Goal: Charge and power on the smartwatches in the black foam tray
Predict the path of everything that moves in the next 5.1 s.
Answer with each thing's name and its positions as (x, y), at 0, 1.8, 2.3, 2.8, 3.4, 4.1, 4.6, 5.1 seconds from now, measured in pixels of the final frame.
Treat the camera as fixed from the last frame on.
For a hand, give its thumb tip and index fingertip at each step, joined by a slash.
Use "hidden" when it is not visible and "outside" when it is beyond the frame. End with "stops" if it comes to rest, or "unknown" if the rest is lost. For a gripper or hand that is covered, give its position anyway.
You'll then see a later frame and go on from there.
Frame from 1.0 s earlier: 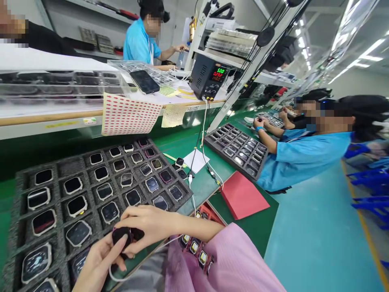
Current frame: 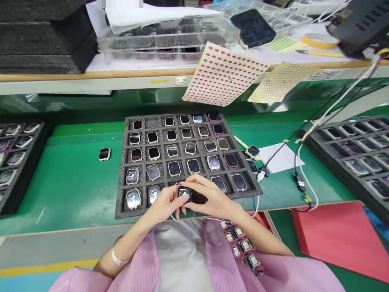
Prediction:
silver smartwatch: (219, 184) (224, 194) (199, 198) (196, 200) (199, 194) (224, 191) (221, 183) (221, 183)
silver smartwatch: (239, 182) (239, 182) (239, 182) (239, 182) (239, 182) (241, 186) (242, 189) (215, 201)
right hand: (186, 203)/(179, 184) (223, 207)/(224, 187) (202, 211)/(198, 189) (199, 216)/(195, 190) (202, 206)/(197, 182) (239, 196)/(229, 178) (248, 200)/(244, 184) (219, 214)/(215, 193)

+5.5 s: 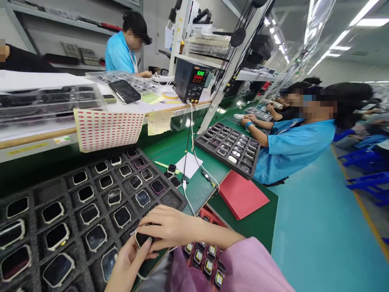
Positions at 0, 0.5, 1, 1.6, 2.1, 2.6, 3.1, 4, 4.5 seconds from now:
black charging puck with white cable: hidden hidden hidden hidden hidden hidden hidden (137, 234) (131, 221)
silver smartwatch: (143, 238) (142, 234) (142, 234) (146, 231) (143, 229) (140, 233) (140, 234) (147, 217) (163, 194)
left hand: (152, 238)/(151, 231) (148, 234)/(150, 226) (145, 233)/(148, 234) (152, 239)/(151, 233) (146, 236)/(150, 227) (142, 234)/(146, 228) (142, 233)/(147, 229) (149, 237)/(144, 227) (162, 245)/(151, 223)
right hand: (146, 248)/(138, 232) (144, 250)/(134, 227) (142, 245)/(131, 228) (144, 243)/(135, 223) (142, 238)/(133, 220) (140, 242)/(128, 227) (139, 245)/(130, 226) (149, 227)/(139, 212) (161, 265)/(151, 259)

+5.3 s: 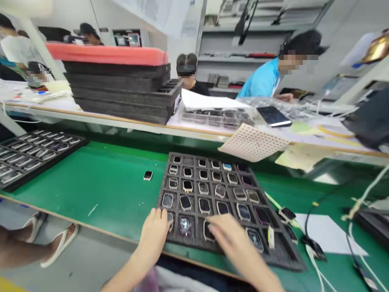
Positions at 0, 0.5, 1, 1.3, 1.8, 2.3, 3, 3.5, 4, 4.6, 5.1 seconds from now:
silver smartwatch: (168, 221) (174, 217) (179, 214) (178, 214) (182, 223) stops
purple smartwatch: (185, 226) (195, 221) (206, 215) (205, 213) (204, 218) (205, 220) (206, 224) stops
left hand: (167, 218)/(166, 217) (174, 209)/(177, 214) (180, 203)/(181, 206) (191, 216)/(184, 200) (190, 223)/(189, 209) (194, 224)/(190, 207) (192, 226)/(191, 214) (193, 226)/(192, 214) (194, 223)/(191, 212) (193, 223)/(190, 211) (192, 223)/(189, 205)

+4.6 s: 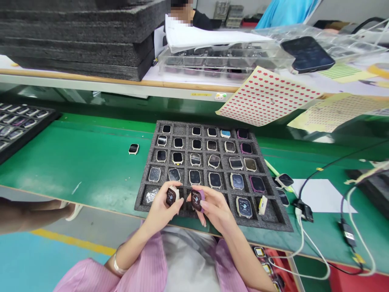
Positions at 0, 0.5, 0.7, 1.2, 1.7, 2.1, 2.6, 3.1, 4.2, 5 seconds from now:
silver smartwatch: (172, 196) (171, 195) (171, 195) (172, 196) (169, 195) (157, 194) (152, 190) (166, 194) (165, 197) (168, 202)
purple smartwatch: (197, 199) (198, 198) (198, 197) (198, 199) (196, 200) (178, 196) stops
left hand: (181, 198)/(180, 185) (178, 199)/(178, 179) (171, 196)/(175, 179) (172, 196)/(177, 180) (172, 200)/(173, 178) (160, 193)/(163, 176) (156, 191)/(157, 173) (173, 194)/(172, 177) (176, 200)/(173, 181) (177, 206)/(178, 192)
right hand: (201, 202)/(193, 186) (203, 199)/(193, 184) (201, 199)/(195, 178) (200, 197)/(194, 181) (191, 214)/(192, 181) (175, 203)/(170, 186) (215, 201)/(214, 194) (197, 200)/(200, 194) (207, 198)/(197, 183) (202, 204)/(193, 187)

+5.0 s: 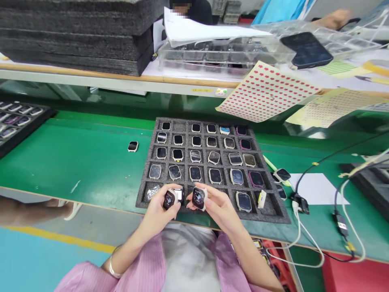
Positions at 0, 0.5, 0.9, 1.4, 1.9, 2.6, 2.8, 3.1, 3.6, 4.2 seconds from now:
left hand: (179, 203)/(180, 188) (178, 203)/(179, 188) (177, 204)/(179, 189) (176, 202)/(177, 188) (177, 204)/(178, 190) (170, 197)/(175, 180) (171, 197)/(175, 180) (177, 202)/(176, 180) (178, 205)/(179, 191) (177, 206)/(178, 191)
right hand: (204, 200)/(195, 184) (202, 199)/(194, 184) (202, 200)/(194, 185) (201, 201)/(193, 185) (204, 204)/(193, 188) (203, 197)/(196, 178) (203, 196)/(196, 178) (203, 196)/(199, 175) (200, 211)/(196, 195) (199, 210)/(193, 192)

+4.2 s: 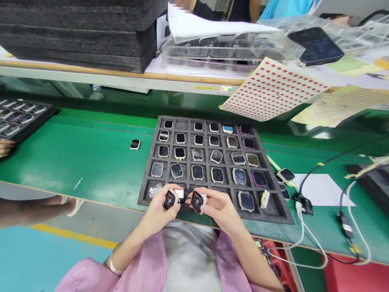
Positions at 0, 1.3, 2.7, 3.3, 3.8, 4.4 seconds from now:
left hand: (179, 204)/(181, 189) (177, 200)/(178, 186) (174, 195)/(178, 177) (178, 197)/(176, 177) (179, 199)/(179, 186) (180, 201)/(181, 187)
right hand: (202, 209)/(196, 190) (204, 205)/(198, 187) (205, 194)/(200, 179) (206, 196)/(200, 175) (206, 204)/(198, 187) (208, 203)/(200, 186)

